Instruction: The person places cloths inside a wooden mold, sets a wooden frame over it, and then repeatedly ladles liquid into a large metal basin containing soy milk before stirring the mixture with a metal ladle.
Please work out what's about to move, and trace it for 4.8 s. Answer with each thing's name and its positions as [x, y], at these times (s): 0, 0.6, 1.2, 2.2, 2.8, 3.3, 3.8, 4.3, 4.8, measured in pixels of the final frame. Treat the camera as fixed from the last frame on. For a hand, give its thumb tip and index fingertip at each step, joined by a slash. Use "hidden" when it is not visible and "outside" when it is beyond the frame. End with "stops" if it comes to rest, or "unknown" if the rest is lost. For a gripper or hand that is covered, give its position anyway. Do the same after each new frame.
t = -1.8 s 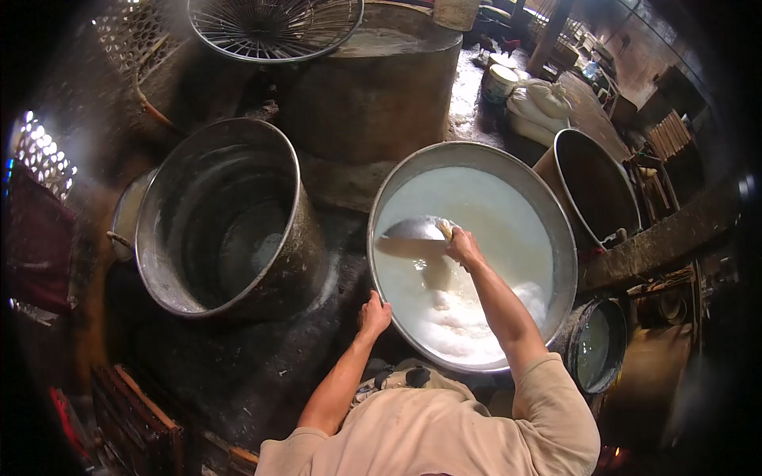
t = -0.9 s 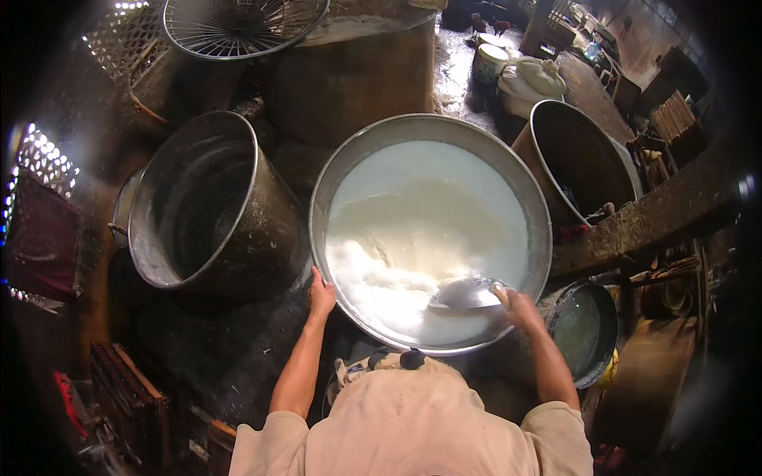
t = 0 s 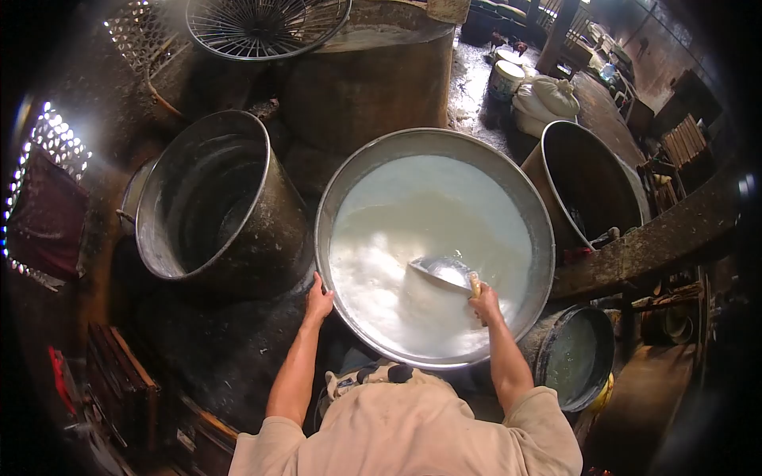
large metal ladle with wooden handle: [445, 273] [370, 270] [379, 240] [515, 254] [443, 277] [379, 287] [364, 219] [418, 291] [489, 303]
right hand: [473, 300]/[476, 291] [413, 310]/[419, 285] [409, 257]/[412, 250] [551, 285]/[553, 265] [470, 307]/[473, 295] [414, 328]/[420, 307] [394, 239]/[399, 228] [444, 306]/[446, 301] [534, 322]/[532, 301]

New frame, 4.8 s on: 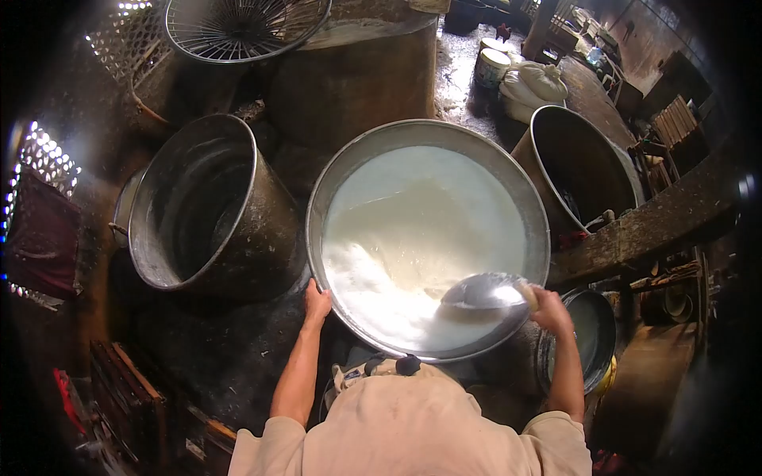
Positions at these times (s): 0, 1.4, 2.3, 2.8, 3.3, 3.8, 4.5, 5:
large metal ladle with wooden handle: [487, 293] [362, 260] [422, 288] [496, 280] [464, 259] [392, 280] [357, 220] [421, 287]
right hand: [534, 310]/[530, 288] [410, 299]/[412, 271] [448, 304]/[450, 299] [542, 303]/[538, 282] [491, 287]/[494, 279] [421, 317]/[425, 301] [391, 237]/[393, 229] [451, 304]/[453, 298]

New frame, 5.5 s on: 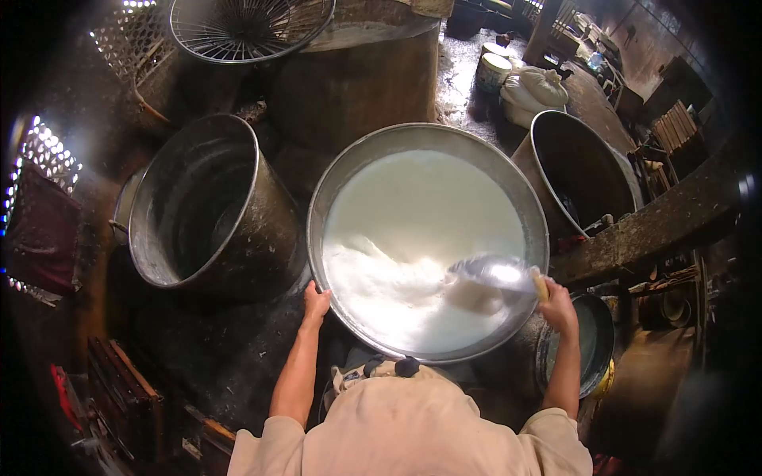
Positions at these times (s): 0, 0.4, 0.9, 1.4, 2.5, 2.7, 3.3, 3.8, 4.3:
large metal ladle with wooden handle: [495, 275] [470, 252] [400, 278] [357, 223] [465, 309] [494, 281] [448, 269] [382, 285] [364, 203]
right hand: [543, 303]/[540, 280] [500, 280]/[502, 269] [428, 316]/[432, 300] [404, 265]/[406, 238] [507, 329]/[505, 311] [542, 308]/[540, 285] [474, 298]/[477, 289] [412, 325]/[417, 308] [398, 229]/[400, 212]

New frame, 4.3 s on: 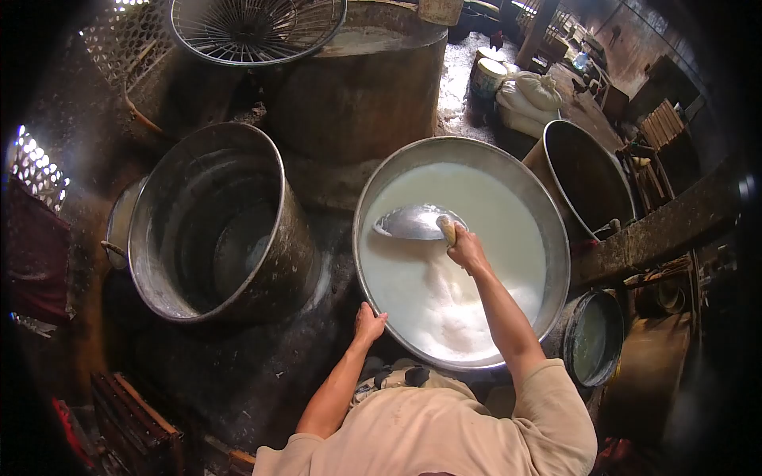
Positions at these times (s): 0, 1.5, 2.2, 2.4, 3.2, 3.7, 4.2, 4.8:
large metal ladle with wooden handle: [418, 224] [505, 264] [435, 302] [427, 296] [449, 287] [516, 321] [514, 259] [451, 308]
right hand: [455, 249]/[454, 232] [532, 286]/[532, 277] [468, 340]/[469, 321] [472, 335]/[471, 312] [477, 303]/[478, 298] [558, 337]/[555, 317] [541, 281]/[541, 269] [481, 334]/[480, 323]

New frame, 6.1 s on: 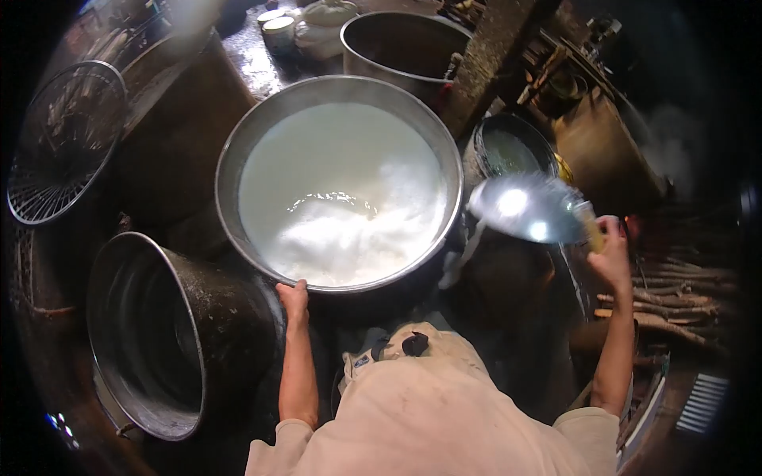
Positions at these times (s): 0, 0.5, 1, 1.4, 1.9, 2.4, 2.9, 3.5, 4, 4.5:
large metal ladle with wooden handle: [530, 209] [566, 145] [510, 156] [491, 173] [509, 150] [509, 139] [379, 167] [362, 182] [485, 96] [516, 155]
left hand: [303, 282]/[290, 283] [305, 280]/[300, 280] [372, 288]/[366, 290] [368, 293]/[363, 292] [364, 296]/[363, 297] [369, 293]/[361, 295] [378, 278]/[364, 285] [378, 282]/[360, 294] [378, 282]/[369, 285] [369, 291]/[354, 295]
right hand: [596, 250]/[600, 224] [576, 188]/[579, 193] [522, 184]/[522, 186] [494, 206]/[494, 209] [527, 184]/[528, 184] [548, 169]/[550, 168] [424, 207]/[426, 205] [402, 208]/[404, 206] [515, 127]/[521, 125] [529, 181]/[530, 182]

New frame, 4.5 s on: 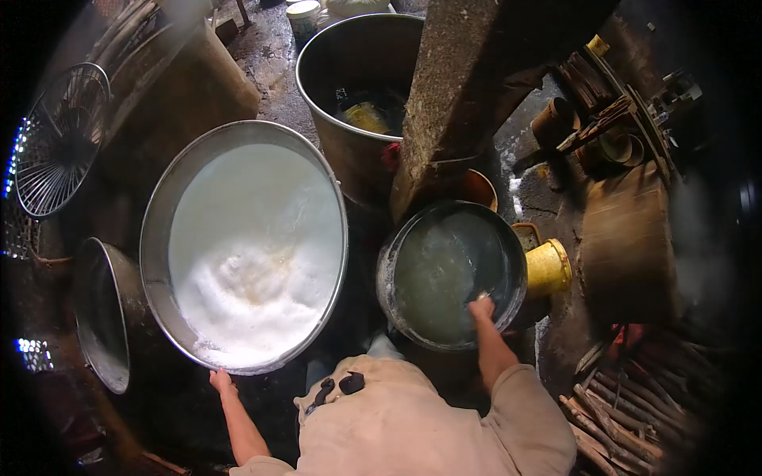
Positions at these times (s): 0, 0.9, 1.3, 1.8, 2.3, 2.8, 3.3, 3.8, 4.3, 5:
large metal ladle with wooden handle: [476, 259] [458, 263] [443, 265] [251, 273] [229, 279] [285, 212] [481, 254] [440, 261] [448, 259] [388, 273]
right hand: [474, 303]/[479, 302] [462, 322]/[464, 322] [471, 333]/[472, 332] [283, 334]/[285, 332] [254, 322]/[255, 322] [322, 251]/[329, 247] [510, 291]/[518, 285] [425, 301]/[424, 302] [454, 316]/[456, 316] [425, 346]/[429, 343]

